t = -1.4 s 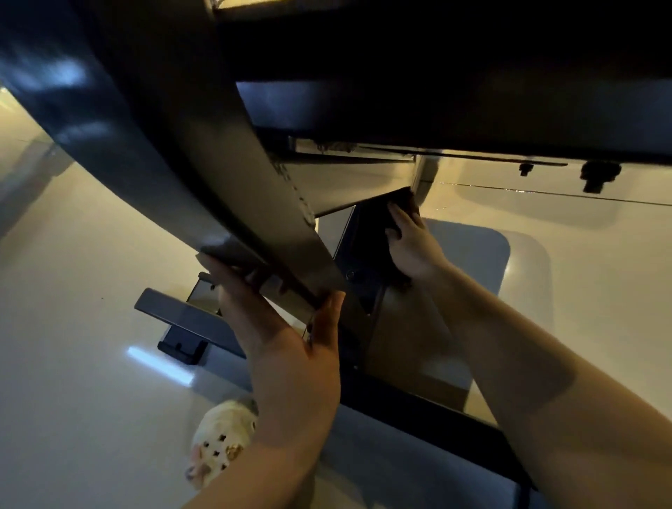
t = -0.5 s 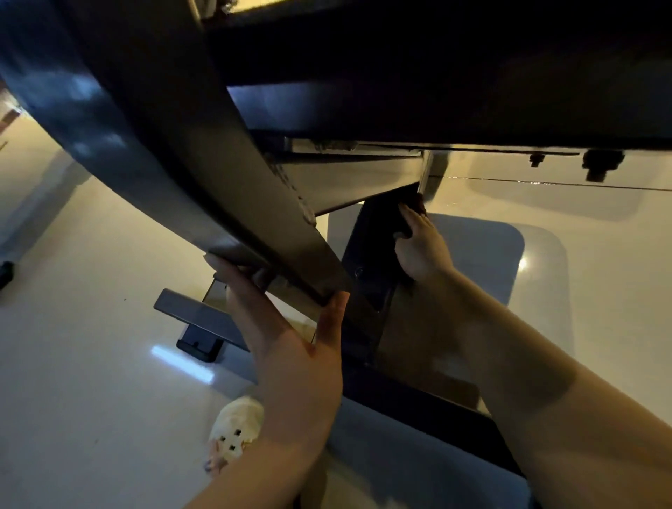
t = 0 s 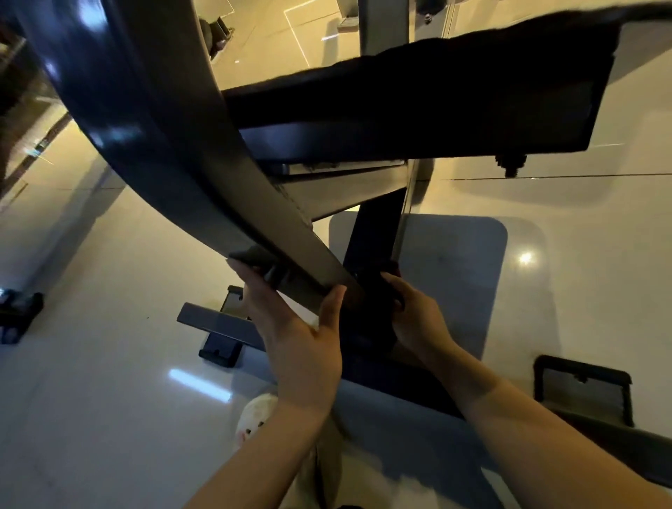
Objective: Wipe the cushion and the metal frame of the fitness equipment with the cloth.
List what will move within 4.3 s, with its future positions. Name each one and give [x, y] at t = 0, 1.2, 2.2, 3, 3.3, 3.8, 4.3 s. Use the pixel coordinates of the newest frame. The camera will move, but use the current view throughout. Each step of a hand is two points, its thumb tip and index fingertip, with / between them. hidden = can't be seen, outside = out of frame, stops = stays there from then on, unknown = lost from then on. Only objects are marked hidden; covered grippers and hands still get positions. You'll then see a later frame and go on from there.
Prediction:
dark brown cloth: [378, 289] [398, 197] [370, 297] [396, 219] [379, 251] [257, 222] [318, 279]
left hand: [343, 278]/[240, 257] [341, 281]/[242, 254] [291, 294]/[238, 258] [289, 304]/[244, 266] [288, 296]/[235, 255] [270, 333]/[245, 305] [253, 372]/[232, 334]
right hand: [391, 300]/[381, 269] [388, 178]/[385, 177] [351, 327]/[369, 277] [388, 216]/[384, 194] [380, 267]/[373, 244] [263, 310]/[215, 268] [338, 330]/[308, 303]

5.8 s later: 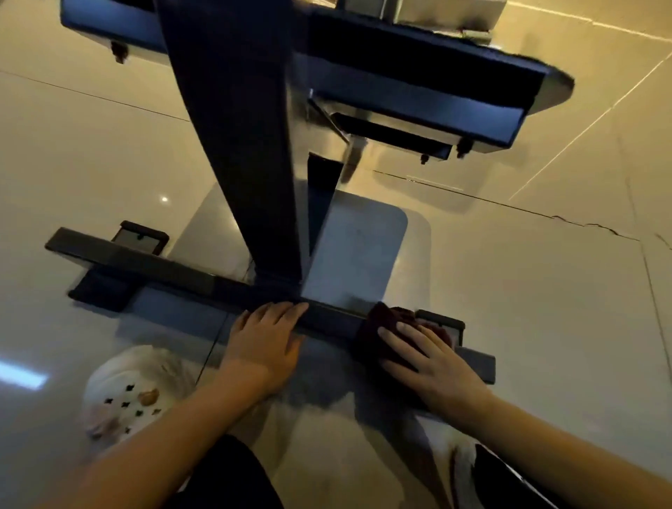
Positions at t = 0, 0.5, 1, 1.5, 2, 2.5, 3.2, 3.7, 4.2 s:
dark brown cloth: [394, 334] [574, 364] hidden hidden hidden outside outside hidden hidden
left hand: [303, 327]/[303, 296] [491, 338]/[470, 308] unknown
right hand: [416, 397]/[388, 367] [585, 377]/[556, 351] unknown

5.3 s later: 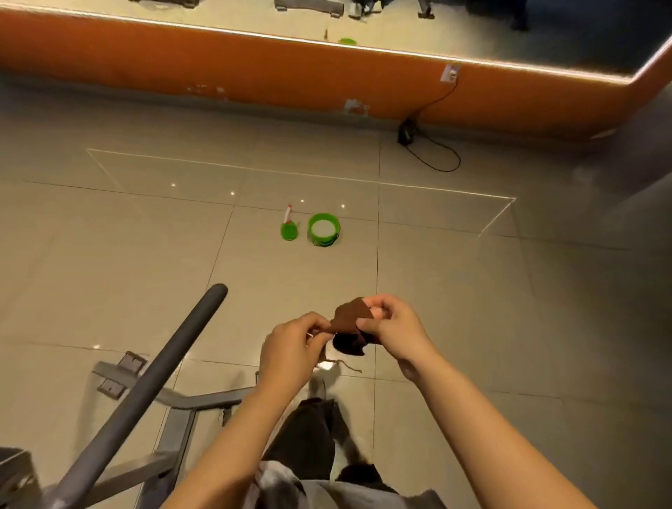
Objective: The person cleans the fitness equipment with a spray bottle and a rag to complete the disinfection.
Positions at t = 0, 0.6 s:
dark brown cloth: [351, 323] [321, 195]
left hand: [330, 333]/[332, 329] [296, 198]/[298, 195]
right hand: [358, 326]/[357, 308] [337, 188]/[329, 182]

